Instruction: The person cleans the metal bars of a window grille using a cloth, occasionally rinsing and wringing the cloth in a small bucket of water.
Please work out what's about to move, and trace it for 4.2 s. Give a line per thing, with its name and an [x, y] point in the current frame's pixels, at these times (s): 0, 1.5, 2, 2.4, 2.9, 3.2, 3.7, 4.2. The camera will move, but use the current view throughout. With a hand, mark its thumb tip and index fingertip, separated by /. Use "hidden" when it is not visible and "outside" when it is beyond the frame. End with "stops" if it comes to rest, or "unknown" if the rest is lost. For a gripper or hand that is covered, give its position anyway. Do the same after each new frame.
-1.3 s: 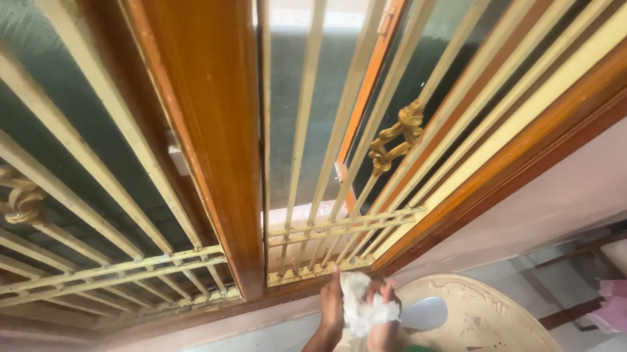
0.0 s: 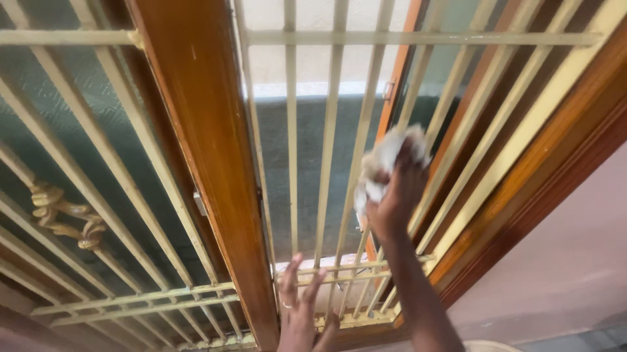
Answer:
white cleaning cloth: [388, 164] [360, 187] [355, 198] [333, 284] [360, 268] [407, 275] [342, 303] [348, 311]
left hand: [331, 312]/[320, 269] [277, 288]/[277, 259] [241, 294]/[246, 282] [275, 302]/[278, 289] [292, 300]/[288, 287] [304, 308]/[306, 296] [311, 314]/[314, 307] [305, 325]/[305, 317]
right hand: [362, 180]/[407, 150] [306, 197]/[318, 168] [292, 226]/[290, 194] [284, 300]/[287, 272] [347, 273]/[338, 270] [401, 269]/[407, 263] [357, 297]/[367, 276] [356, 303]/[359, 274]

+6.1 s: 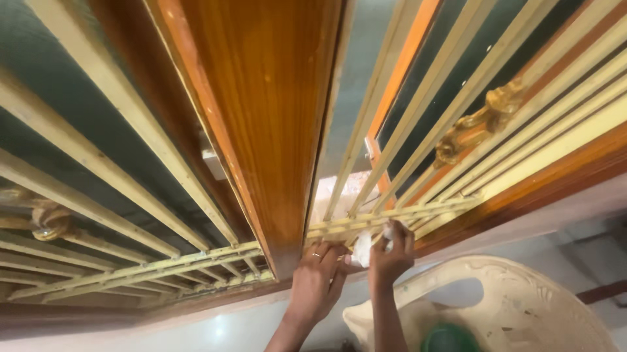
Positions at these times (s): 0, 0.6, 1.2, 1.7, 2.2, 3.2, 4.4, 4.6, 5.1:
white cleaning cloth: [368, 246] [376, 247] [362, 260] [374, 272] [431, 250] outside [450, 190] [492, 199] outside
left hand: [345, 261]/[344, 254] [353, 258]/[352, 258] [344, 264]/[343, 261] [344, 283]/[338, 271] [411, 242]/[425, 237] [519, 222]/[514, 192] [372, 286]/[370, 279] [393, 273]/[393, 265] [537, 242]/[550, 229]
right hand: [391, 235]/[392, 223] [393, 233]/[396, 216] [382, 235]/[386, 220] [388, 245]/[389, 236] [455, 270]/[464, 247] outside [429, 194]/[460, 184] [493, 203]/[501, 189] unknown

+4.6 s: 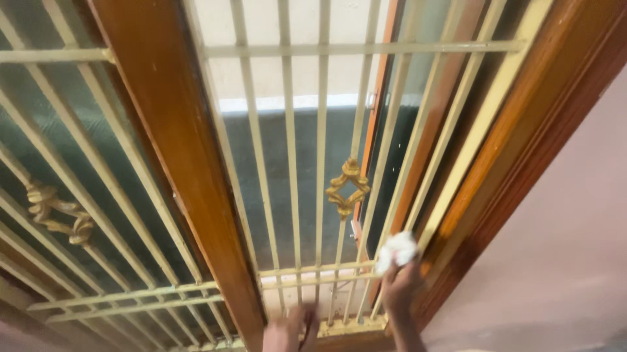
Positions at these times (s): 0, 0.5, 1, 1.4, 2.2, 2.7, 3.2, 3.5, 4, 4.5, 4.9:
white cleaning cloth: [397, 250] [440, 9] [421, 187] [404, 249] outside outside [430, 24] [468, 23] [400, 30] outside outside
left hand: [314, 312]/[315, 304] [358, 251]/[360, 240] [353, 269]/[352, 259] [335, 296]/[335, 286] [228, 10]/outside outside outside outside outside outside outside
right hand: [397, 253]/[404, 242] [409, 42]/outside [414, 198]/[439, 180] [396, 259]/[406, 250] [233, 6]/outside [400, 7]/outside [406, 29]/[411, 14] [419, 25]/[440, 3] [387, 45]/[390, 19] outside outside

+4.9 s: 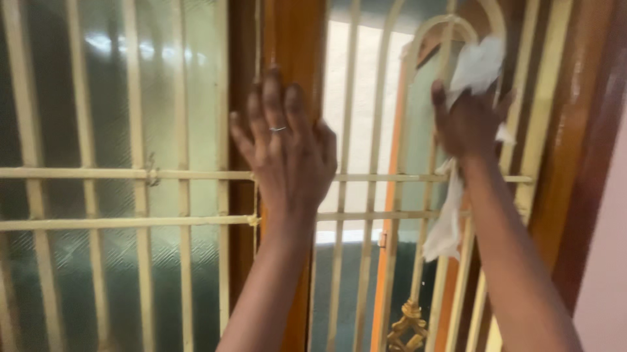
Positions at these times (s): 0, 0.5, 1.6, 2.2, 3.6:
white cleaning cloth: [472, 93] [455, 74] outside outside outside
left hand: [313, 122]/[291, 88] [329, 120]/[286, 81] outside outside outside
right hand: [439, 85]/[469, 77] [384, 40]/[400, 45] outside outside outside

